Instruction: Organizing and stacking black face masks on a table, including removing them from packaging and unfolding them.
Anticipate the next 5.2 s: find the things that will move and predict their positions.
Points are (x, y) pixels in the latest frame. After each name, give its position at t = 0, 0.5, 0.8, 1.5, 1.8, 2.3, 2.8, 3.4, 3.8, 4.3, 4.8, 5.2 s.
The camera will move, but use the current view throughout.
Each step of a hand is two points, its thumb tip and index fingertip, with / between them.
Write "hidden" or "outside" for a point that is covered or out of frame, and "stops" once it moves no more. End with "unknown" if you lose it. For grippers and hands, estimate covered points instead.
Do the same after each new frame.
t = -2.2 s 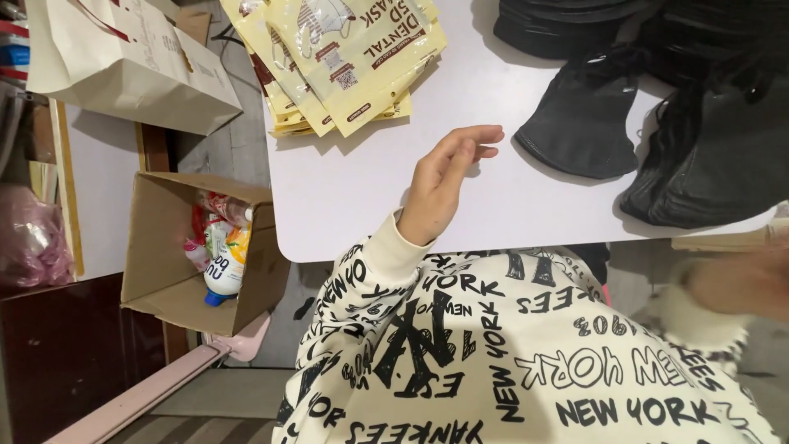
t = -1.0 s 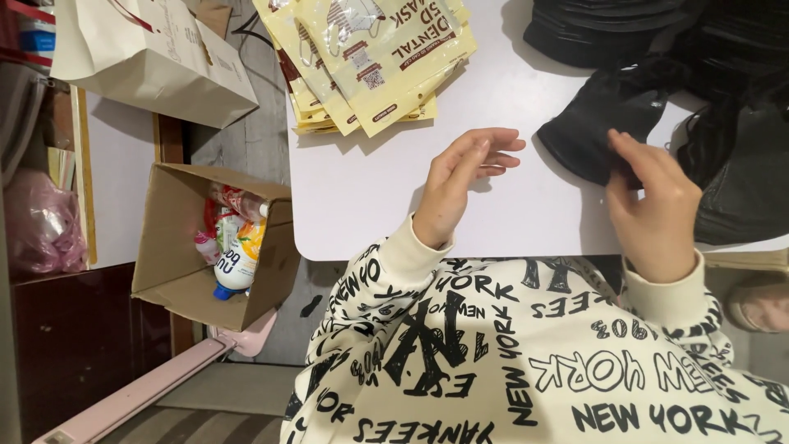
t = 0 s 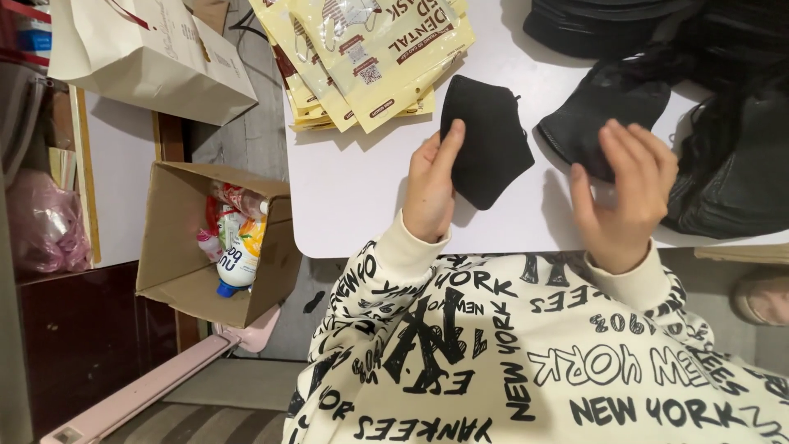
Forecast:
stack of black face masks: (486, 138) (480, 140) (480, 136) (500, 139) (511, 135) (513, 132) (504, 139) (485, 134) stops
black face mask: (599, 117) (600, 118) (609, 119) (519, 132) hidden hidden hidden hidden hidden hidden hidden hidden
black face mask: hidden hidden hidden (613, 123) (613, 123) (613, 123) (613, 123) (597, 114) (596, 112) (606, 113) (607, 102) (606, 102)
left hand: (458, 126)/(478, 121) (440, 124)/(467, 115) (434, 123)/(467, 107) (454, 143)/(484, 127) (463, 153)/(495, 141) (474, 146)/(501, 137) (464, 135)/(489, 122) (445, 129)/(464, 110) stops
right hand: (585, 160)/(601, 137) (594, 159)/(606, 129) (626, 164)/(629, 126) (499, 195)/(479, 176) (489, 208)/(474, 175) (492, 215)/(474, 179) (521, 204)/(531, 154) (580, 151)/(581, 126) (578, 160)/(581, 126) (570, 154)/(580, 141) (566, 151)/(578, 131) (589, 150)/(583, 125)

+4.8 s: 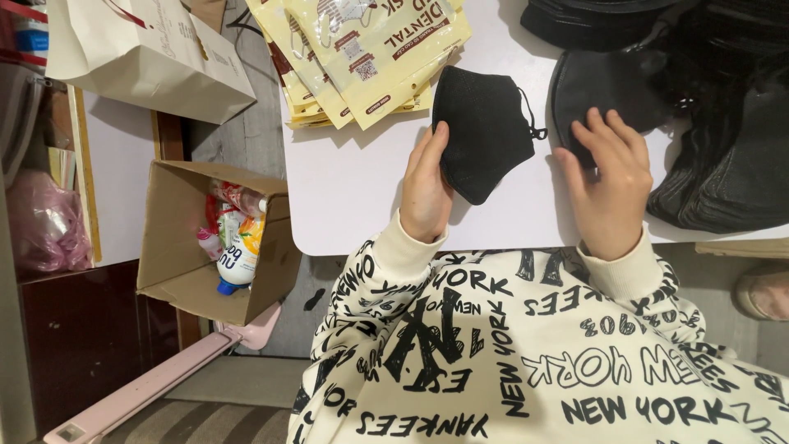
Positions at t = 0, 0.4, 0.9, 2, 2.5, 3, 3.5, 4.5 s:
stack of black face masks: (482, 131) (483, 131) (492, 133) (508, 129) (484, 127) (486, 127) (487, 128) (507, 129)
black face mask: (604, 96) (602, 97) (644, 138) (514, 124) hidden hidden hidden hidden
black face mask: hidden hidden (598, 101) (598, 101) (598, 101) (601, 91) (630, 107) (511, 125)
left hand: (443, 127)/(462, 105) (443, 126)/(462, 104) (460, 132)/(470, 120) (470, 140)/(491, 118) (448, 124)/(465, 101) (448, 125)/(465, 103) (452, 127)/(467, 110) (460, 136)/(485, 121)
right hand: (563, 146)/(576, 126) (587, 145)/(580, 120) (623, 172)/(648, 138) (484, 214)/(472, 181) (568, 145)/(575, 121) (592, 145)/(582, 116) (622, 150)/(639, 118) (490, 210)/(478, 179)

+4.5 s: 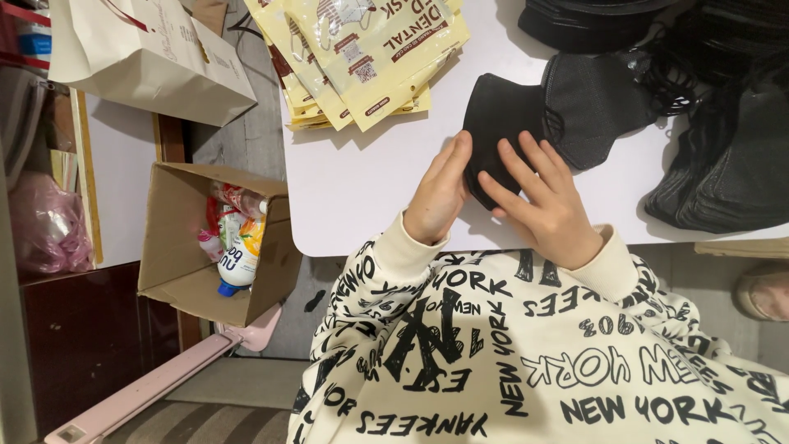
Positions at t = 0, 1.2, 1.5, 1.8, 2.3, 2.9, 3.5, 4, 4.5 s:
stack of black face masks: (505, 131) (491, 132) (491, 131) (491, 132) (490, 131) (496, 133) (503, 127) (487, 128) (483, 128)
black face mask: (594, 105) (590, 94) (588, 98) (590, 100) (589, 100) (506, 128) hidden hidden hidden
left hand: (459, 137)/(483, 122) (459, 131)/(474, 109) (460, 130)/(476, 110) (461, 131)/(477, 111) (460, 130)/(473, 111) (463, 132)/(483, 112) (447, 138)/(477, 127) (455, 128)/(469, 111) (454, 128)/(462, 102)
right hand: (489, 211)/(477, 180) (577, 149)/(576, 116) (586, 146)/(579, 141) (578, 147)/(585, 153) (595, 146)/(595, 148) (479, 195)/(490, 192) (478, 206)/(468, 180) (544, 169)/(558, 135) (593, 144)/(587, 129)

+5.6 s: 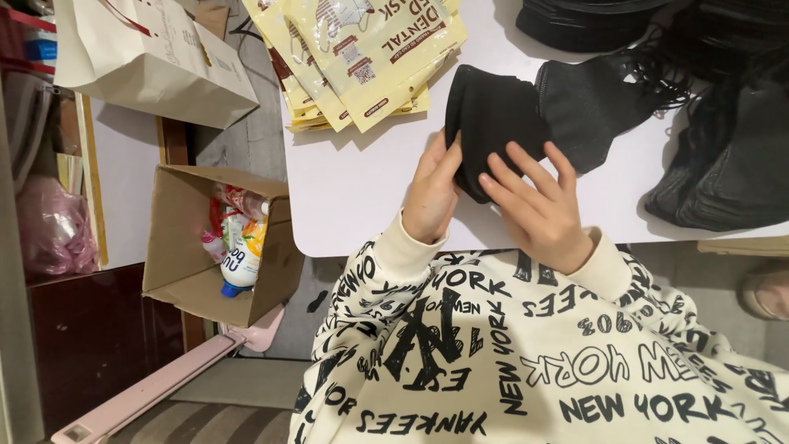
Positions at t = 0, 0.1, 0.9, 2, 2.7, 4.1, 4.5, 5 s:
black face mask: (588, 106) (588, 106) (588, 106) (582, 101) (574, 119) (497, 125) hidden hidden
left hand: (461, 133)/(474, 109) (462, 132)/(477, 110) (469, 135)/(484, 114) (456, 131)/(458, 100) (464, 135)/(468, 105) (462, 134)/(464, 102) (450, 132)/(451, 100) (451, 131)/(453, 100)
right hand: (499, 193)/(479, 179) (501, 192)/(481, 176) (493, 196)/(472, 179) (593, 157)/(589, 117) (560, 178)/(556, 155) (477, 209)/(479, 172) (554, 163)/(620, 97) (597, 154)/(601, 107)

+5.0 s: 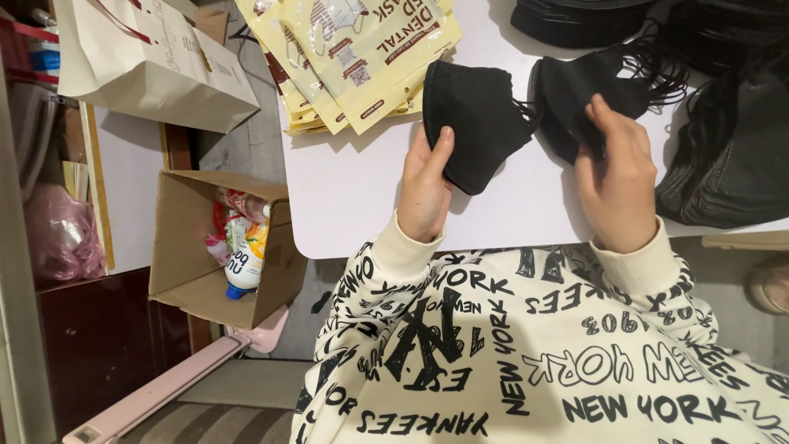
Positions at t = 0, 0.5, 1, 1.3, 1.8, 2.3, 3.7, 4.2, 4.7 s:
stack of black face masks: (475, 123) (481, 124) (498, 129) (503, 126) (490, 128) (480, 122) (473, 130) (477, 130) (487, 123)
black face mask: (586, 99) (629, 165) (506, 126) hidden hidden hidden hidden hidden hidden
black face mask: hidden (582, 101) (582, 101) (582, 101) (582, 101) (580, 94) (505, 122) (496, 122) (493, 123)
left hand: (447, 130)/(448, 99) (454, 132)/(458, 102) (450, 131)/(466, 102) (461, 136)/(469, 102) (458, 134)/(457, 99) (446, 130)/(447, 96) (455, 134)/(451, 99) (449, 132)/(455, 98) (437, 128)/(461, 97)
right hand: (595, 149)/(597, 102) (613, 166)/(605, 150) (493, 189)/(471, 181) (502, 188)/(474, 182) (507, 193)/(502, 160) (552, 149)/(569, 125) (518, 179)/(509, 150) (489, 193)/(477, 157) (480, 199)/(467, 165)

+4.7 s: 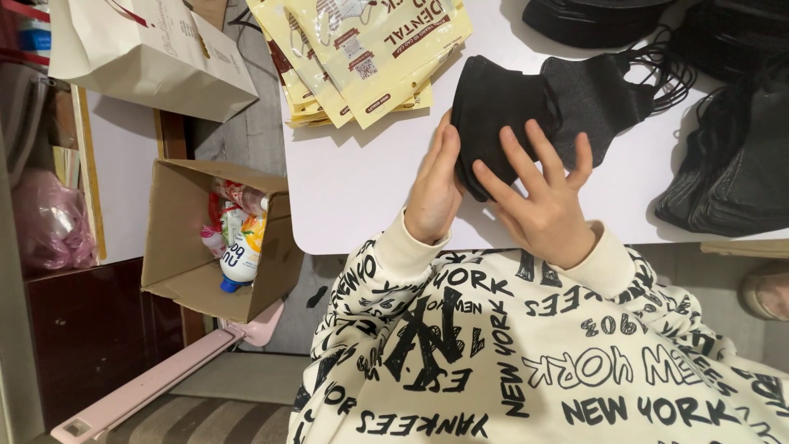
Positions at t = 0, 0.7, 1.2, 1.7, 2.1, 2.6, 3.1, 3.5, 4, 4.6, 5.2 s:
black face mask: (594, 101) (594, 101) (594, 101) (592, 100) (592, 107) (509, 120) hidden hidden hidden hidden hidden
black face mask: hidden hidden hidden hidden hidden (593, 103) (593, 103) (593, 103) (591, 99) (591, 99) (508, 121)
left hand: (447, 124)/(472, 93) (471, 133)/(475, 97) (457, 129)/(459, 93) (459, 128)/(462, 92) (466, 126)/(465, 92) (447, 127)/(459, 96) (468, 131)/(462, 88) (461, 131)/(455, 94) (460, 129)/(456, 94) (463, 127)/(457, 90) (443, 129)/(456, 102)
right hand: (488, 198)/(475, 163) (491, 210)/(489, 163) (567, 155)/(574, 131) (619, 142)/(610, 117) (579, 173)/(574, 157) (497, 193)/(483, 172) (489, 199)/(475, 176) (555, 162)/(581, 119) (588, 151)/(577, 127) (582, 166)/(575, 152) (492, 195)/(468, 182)

